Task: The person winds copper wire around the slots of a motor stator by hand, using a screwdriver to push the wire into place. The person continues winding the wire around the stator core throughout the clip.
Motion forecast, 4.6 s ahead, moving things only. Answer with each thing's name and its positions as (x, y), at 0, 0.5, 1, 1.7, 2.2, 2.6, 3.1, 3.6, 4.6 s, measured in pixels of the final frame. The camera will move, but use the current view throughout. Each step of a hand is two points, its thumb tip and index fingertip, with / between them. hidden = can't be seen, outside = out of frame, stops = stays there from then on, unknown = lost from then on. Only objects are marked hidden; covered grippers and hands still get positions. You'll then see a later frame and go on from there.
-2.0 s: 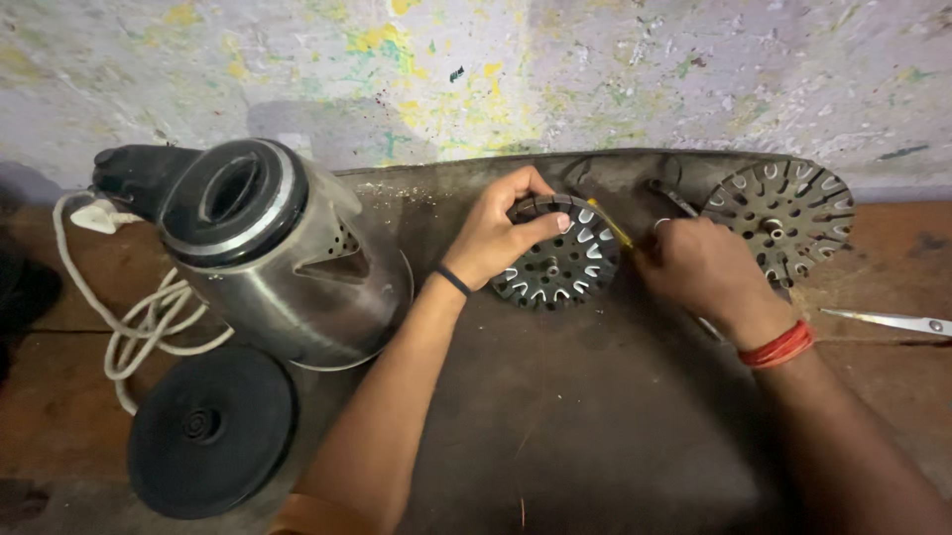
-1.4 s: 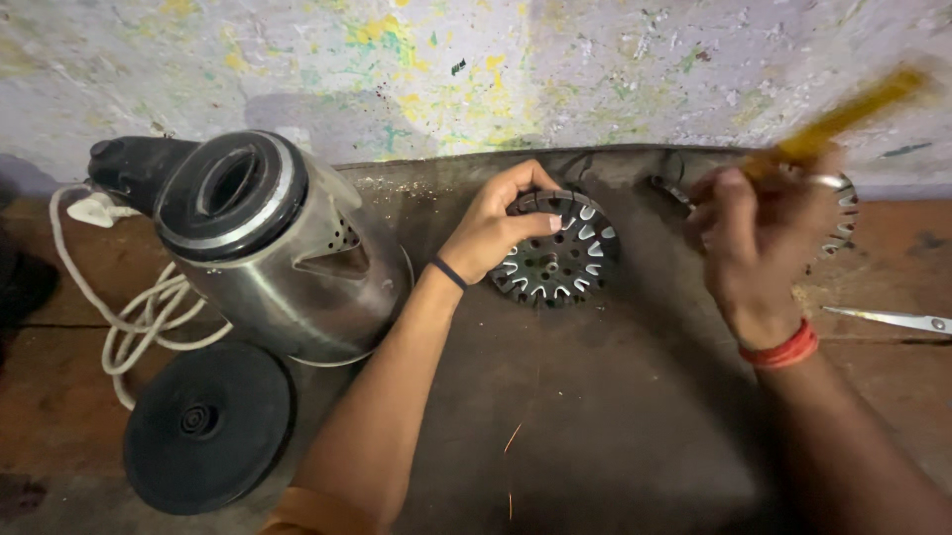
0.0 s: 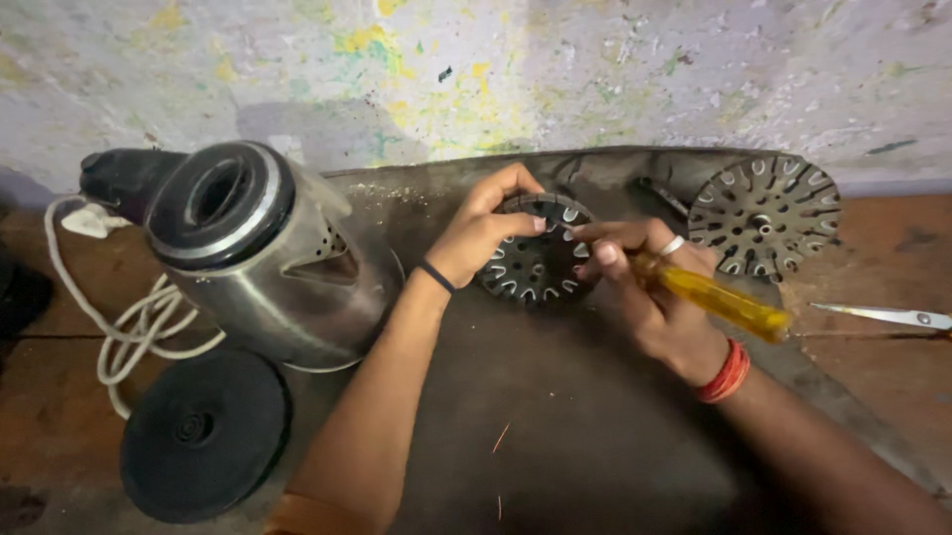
yellow-handled screwdriver: (677, 281) (658, 167) (588, 246) stops
thin copper wire: (503, 434) (503, 434) (525, 399) (544, 357) (568, 310) (589, 327) (571, 293) (507, 309) (518, 303)
left hand: (539, 226)/(536, 206) (538, 203)/(551, 202) (540, 205)/(553, 206) (545, 208)/(558, 210) (544, 206)/(559, 188) (543, 217)/(545, 204) (591, 260)/(576, 256) (561, 196)/(540, 188) (553, 225)/(554, 189)
right hand: (604, 244)/(599, 247) (652, 201)/(675, 211) (581, 245)/(568, 225) (532, 475)/(505, 465) (598, 264)/(541, 239) (570, 250)/(566, 227) (586, 239)/(585, 231) (559, 254)/(577, 220) (573, 229)/(568, 186)

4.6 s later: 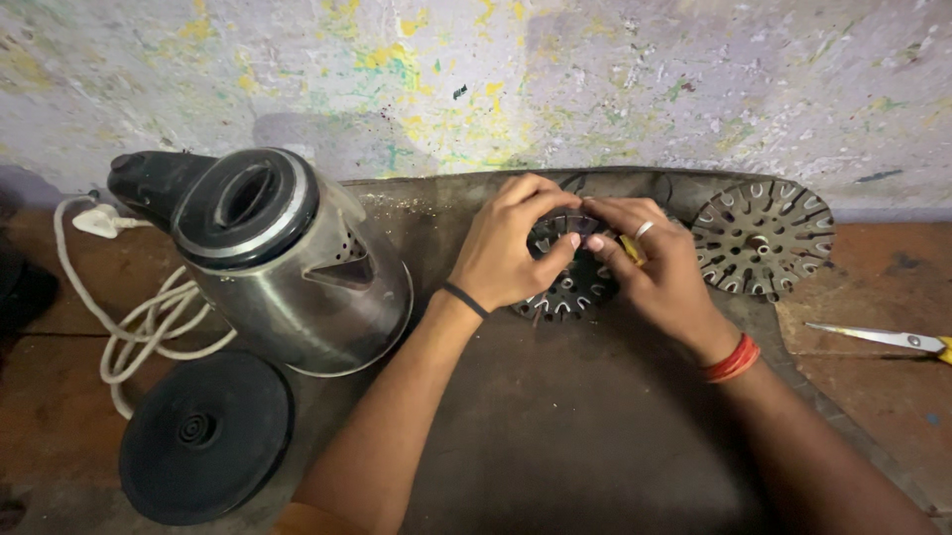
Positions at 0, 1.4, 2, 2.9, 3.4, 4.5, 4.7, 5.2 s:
thin copper wire: (538, 312) (523, 318) (538, 306) (513, 329) (531, 305) (563, 281) (560, 286) (547, 290)
right hand: (589, 244)/(587, 202) (585, 244)/(587, 210) (595, 245)/(600, 215) (610, 239)/(622, 255) (524, 335)/(518, 347) (518, 362)/(521, 349) (520, 363)/(518, 345) (526, 364)/(531, 356)

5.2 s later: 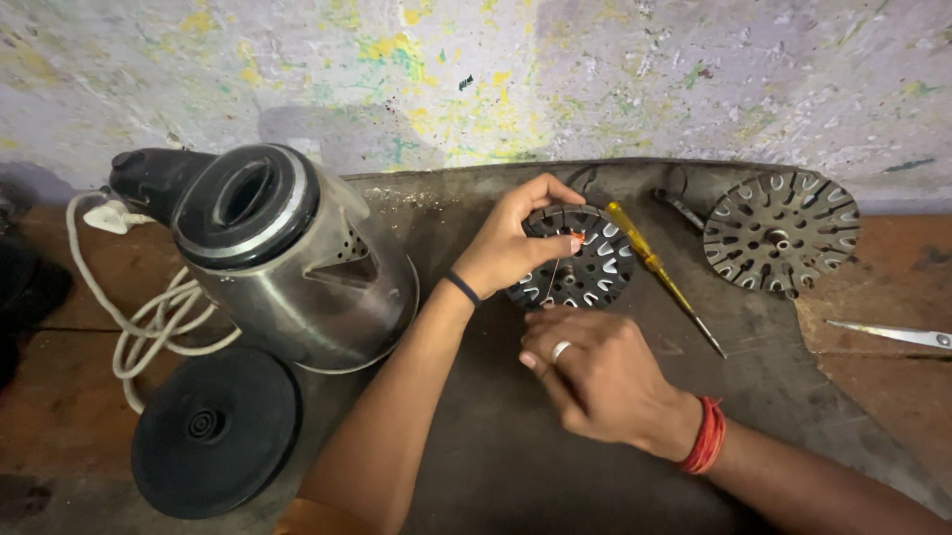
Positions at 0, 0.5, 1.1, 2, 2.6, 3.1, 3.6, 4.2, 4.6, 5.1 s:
thin copper wire: (552, 285) (542, 300) (557, 274) (526, 341) (580, 364) (603, 292) (577, 337) (553, 272) (557, 280) (562, 285)
left hand: (578, 248)/(580, 208) (576, 246)/(577, 207) (567, 218)/(579, 207) (559, 223)/(579, 207) (559, 219)/(579, 204) (568, 226)/(576, 207) (612, 298)/(572, 285) (586, 203)/(571, 195) (582, 212)/(572, 195) (556, 218)/(581, 201)
right hand: (530, 360)/(535, 352) (534, 424)/(514, 397) (546, 359)/(561, 355) (573, 347)/(547, 318) (619, 275)/(577, 257) (598, 251)/(592, 244) (629, 234)/(616, 250) (595, 242)/(603, 223) (597, 235)/(603, 206) (588, 249)/(600, 203)

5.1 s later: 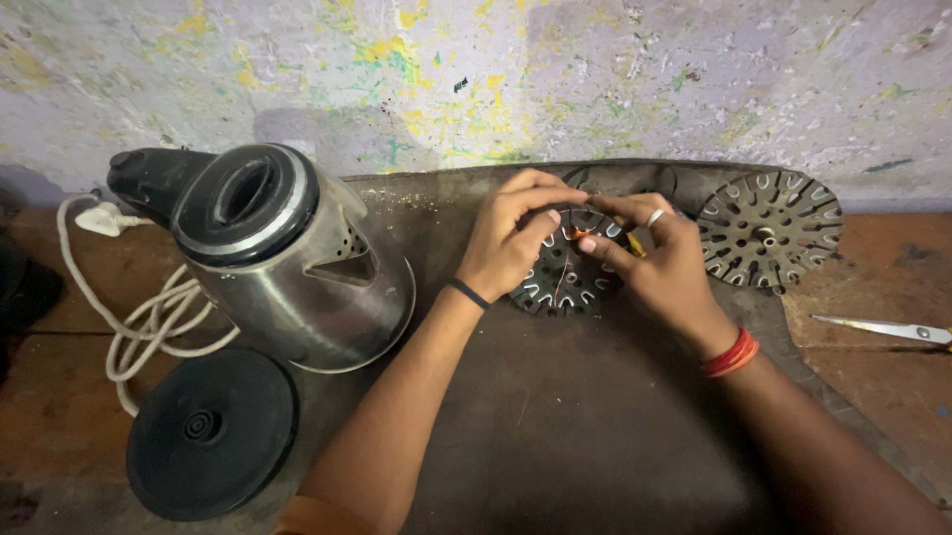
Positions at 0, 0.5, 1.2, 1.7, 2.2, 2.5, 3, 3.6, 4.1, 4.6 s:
thin copper wire: (561, 282) (566, 283) (568, 284) (568, 273) (557, 293) (553, 303) (563, 274) (553, 289) (543, 310) (553, 299)
left hand: (554, 216)/(579, 199) (564, 210)/(564, 211) (572, 228)/(561, 235) (570, 206)/(561, 228) (570, 201)/(573, 228) (569, 202)/(571, 228) (578, 225)/(586, 202) (583, 241)/(584, 206) (581, 238)/(581, 205) (564, 217)/(579, 206)
right hand: (585, 247)/(597, 201) (593, 249)/(587, 222) (602, 234)/(590, 231) (551, 307)/(566, 309) (550, 360)/(561, 364) (558, 366)/(551, 366) (531, 361)/(531, 346) (527, 369)/(535, 359) (515, 417)/(525, 409) (538, 448)/(578, 428)

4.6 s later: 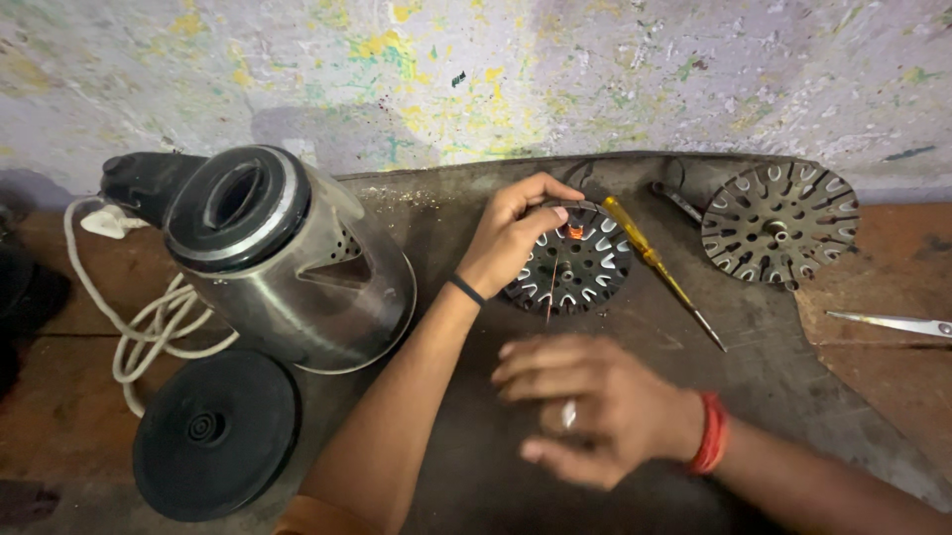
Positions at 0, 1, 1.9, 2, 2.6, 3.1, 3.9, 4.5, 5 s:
thin copper wire: (550, 297) (518, 330) (570, 304) (565, 298) (570, 268) (564, 280) (558, 296) (567, 298) (566, 299)
left hand: (561, 214)/(577, 203) (557, 235)/(578, 200) (592, 279)/(569, 267) (591, 259)/(570, 257) (597, 224)/(571, 210) (562, 227)/(584, 198) (585, 237)/(584, 190) (588, 222)/(581, 205) (582, 216)/(554, 226)
right hand: (533, 449)/(573, 428) (568, 288)/(584, 268) (617, 220)/(614, 226) (620, 220)/(615, 227) (608, 234)/(603, 233) (614, 214)/(611, 210) (603, 231)/(600, 201) (611, 220)/(611, 204) (603, 236)/(601, 199)

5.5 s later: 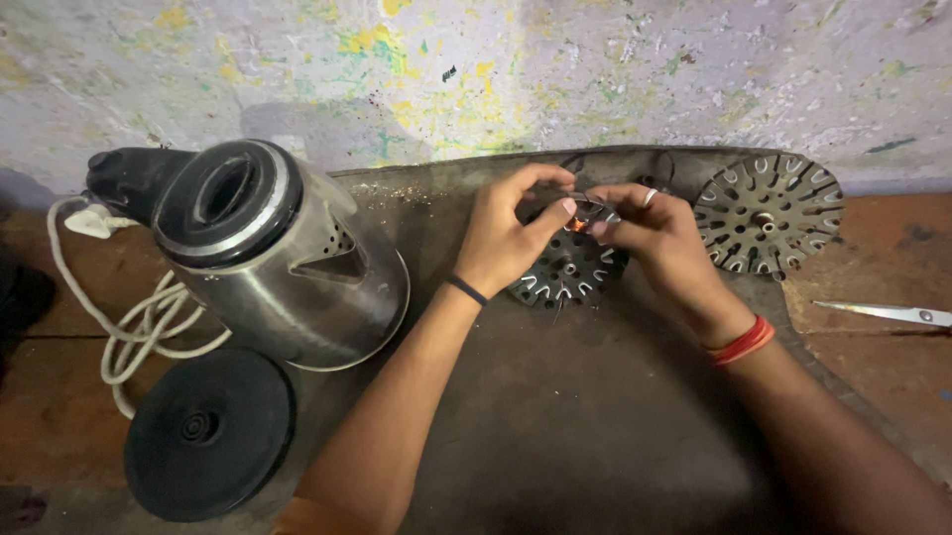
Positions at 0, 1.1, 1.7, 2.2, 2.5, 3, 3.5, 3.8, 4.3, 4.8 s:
thin copper wire: (561, 294) (564, 301) (565, 302) hidden hidden hidden (584, 225) (581, 225) (535, 330) (583, 225)
left hand: (570, 204)/(569, 180) (591, 219)/(583, 215) (586, 218)/(579, 213) (598, 218)/(590, 215) (600, 219)/(590, 215) (584, 225)/(574, 223) (575, 232)/(578, 221) (579, 234)/(566, 230) (579, 242)/(553, 254) (582, 235)/(584, 210)
right hand: (602, 226)/(590, 197) (616, 224)/(592, 198) (634, 199)/(596, 200) (644, 189)/(602, 189) (649, 182)/(604, 191) (644, 181)/(616, 198) (642, 183)/(629, 200) (603, 221)/(588, 221) (597, 231)/(585, 225) (615, 223)/(598, 214)

